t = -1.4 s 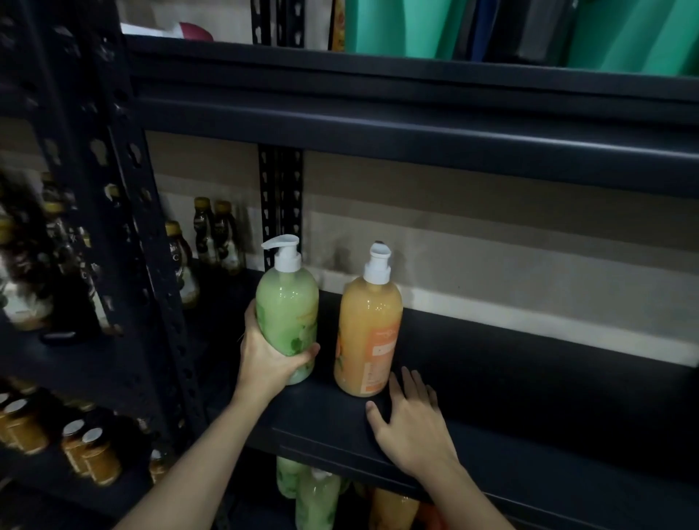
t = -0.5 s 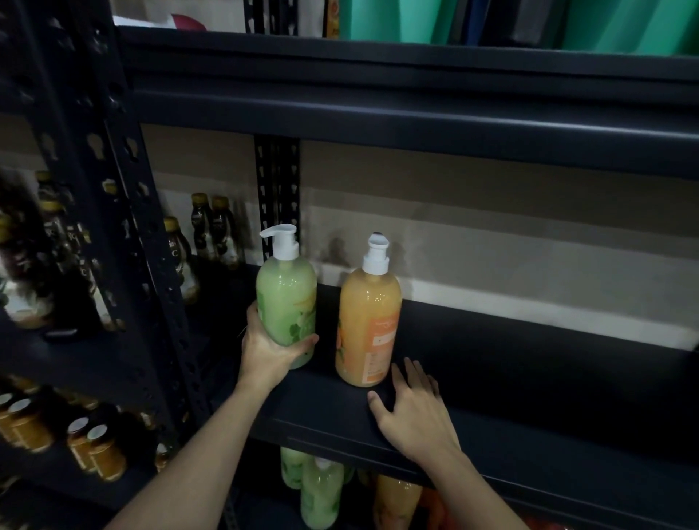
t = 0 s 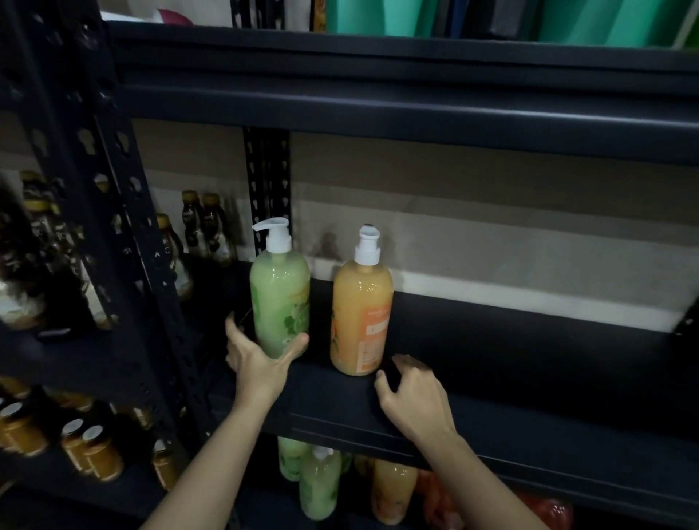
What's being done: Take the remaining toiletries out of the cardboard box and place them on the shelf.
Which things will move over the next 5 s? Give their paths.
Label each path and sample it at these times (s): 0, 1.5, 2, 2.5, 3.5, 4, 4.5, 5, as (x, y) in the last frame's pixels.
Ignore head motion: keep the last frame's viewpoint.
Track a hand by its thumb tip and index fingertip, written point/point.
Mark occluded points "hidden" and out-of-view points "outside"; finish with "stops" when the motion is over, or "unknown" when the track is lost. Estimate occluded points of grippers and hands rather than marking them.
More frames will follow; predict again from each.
left hand: (305, 338)/(236, 314) outside outside outside outside outside outside outside
right hand: (378, 370)/(394, 354) outside outside outside outside outside outside outside

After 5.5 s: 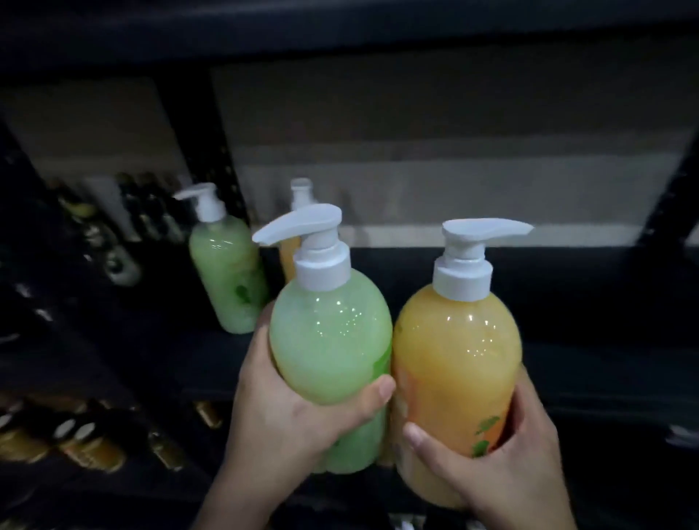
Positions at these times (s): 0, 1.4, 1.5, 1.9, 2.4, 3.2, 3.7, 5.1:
green pump bottle: (227, 267) (227, 267) (227, 267) (216, 250) (208, 247) stops
green pump bottle: (331, 352) (255, 271) (256, 270) (256, 275) (254, 278) (255, 277) (255, 278) (250, 275)
yellow-orange bottle with white pump: (455, 377) (368, 283) (369, 283) (371, 283) (376, 284) (381, 242) (379, 253) (377, 263)
left hand: (394, 412)/(322, 304) (299, 266)/(222, 239) (299, 266)/(222, 241) (296, 271)/(222, 248) (295, 269)/(226, 250) (295, 268)/(226, 253) (294, 267)/(226, 253) (288, 266)/(224, 256)
right hand: (409, 478)/(460, 350) (334, 313)/(393, 258) (335, 314)/(395, 258) (338, 314)/(397, 257) (339, 315)/(400, 261) (348, 264)/(401, 223) (347, 275)/(397, 235) (378, 282)/(435, 236)

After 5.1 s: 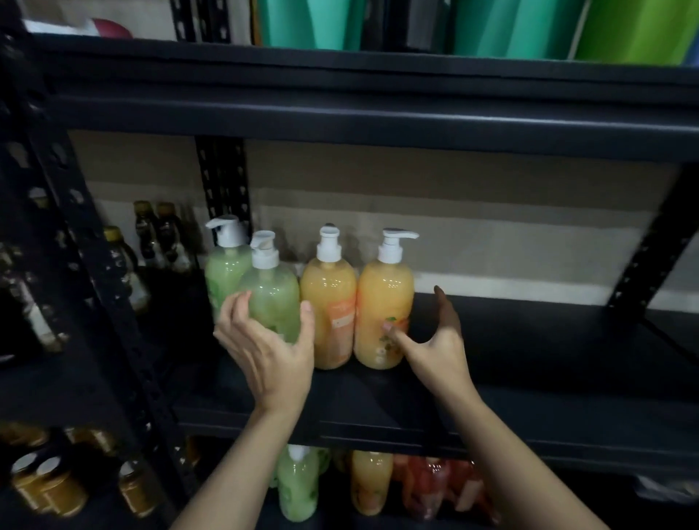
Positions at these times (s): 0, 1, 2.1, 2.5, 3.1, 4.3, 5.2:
yellow-orange bottle with white pump: hidden outside outside outside outside outside (564, 366)
red bottle with orange pump: hidden outside outside outside outside outside (640, 387)
left hand: (305, 304)/(247, 292) outside outside outside outside outside (613, 482)/(536, 358)
right hand: (384, 324)/(436, 285) outside outside outside outside outside (614, 427)/(648, 356)

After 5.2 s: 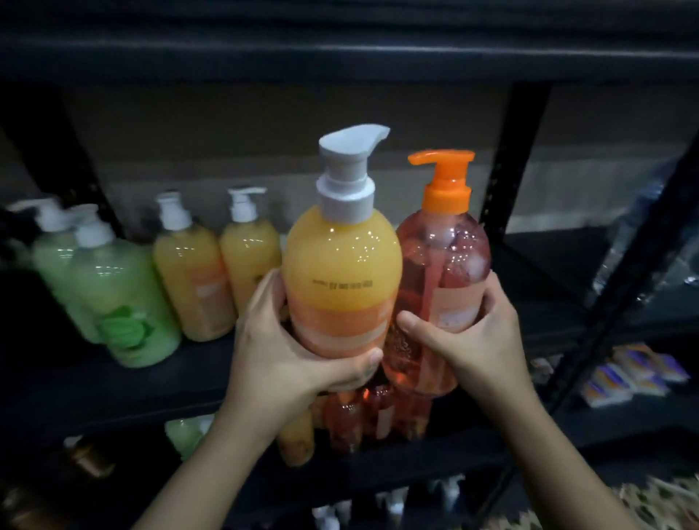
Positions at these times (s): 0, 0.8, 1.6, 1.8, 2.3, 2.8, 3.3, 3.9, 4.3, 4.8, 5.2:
yellow-orange bottle with white pump: (342, 279) (299, 229) (314, 247) (314, 256) stops
red bottle with orange pump: (437, 290) (373, 247) (392, 252) (395, 253) (404, 256) (401, 240) (369, 225) (364, 248) stops
left hand: (385, 365)/(329, 278) (337, 271)/(275, 222) (345, 280)/(285, 242) (345, 287)/(289, 260) (342, 291)/(283, 265) (341, 295)/(285, 266) (343, 297)/(287, 266) (344, 295)/(291, 268) (345, 293)/(292, 268) (344, 289)/(292, 274) (345, 288)/(281, 269)
right hand: (400, 323)/(441, 263) (343, 271)/(389, 223) (363, 271)/(406, 234) (366, 271)/(408, 233) (374, 274)/(417, 235) (371, 256)/(419, 218) (344, 240)/(385, 201) (338, 266)/(377, 226) (340, 272)/(374, 232) (341, 278)/(372, 239) (353, 281)/(371, 243)

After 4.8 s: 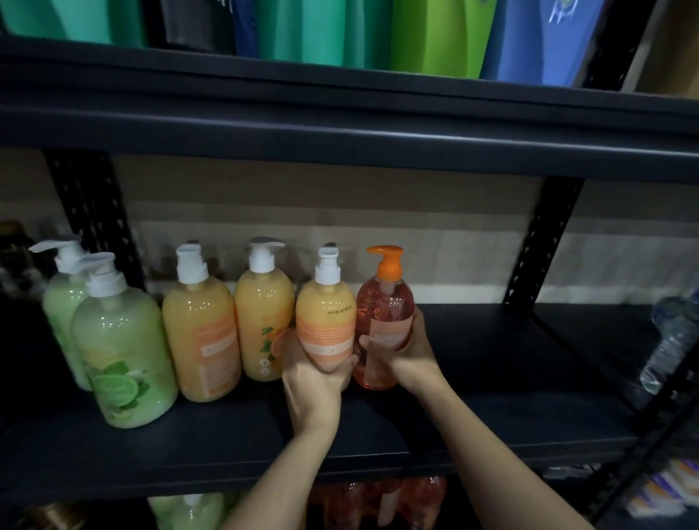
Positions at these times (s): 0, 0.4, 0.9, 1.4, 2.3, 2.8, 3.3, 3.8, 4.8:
left hand: (359, 359)/(304, 334) (360, 359)/(293, 329) (499, 404)/(484, 388) outside outside outside outside outside outside
right hand: (356, 347)/(393, 304) (369, 352)/(393, 311) (540, 434)/(548, 399) outside outside outside outside outside outside

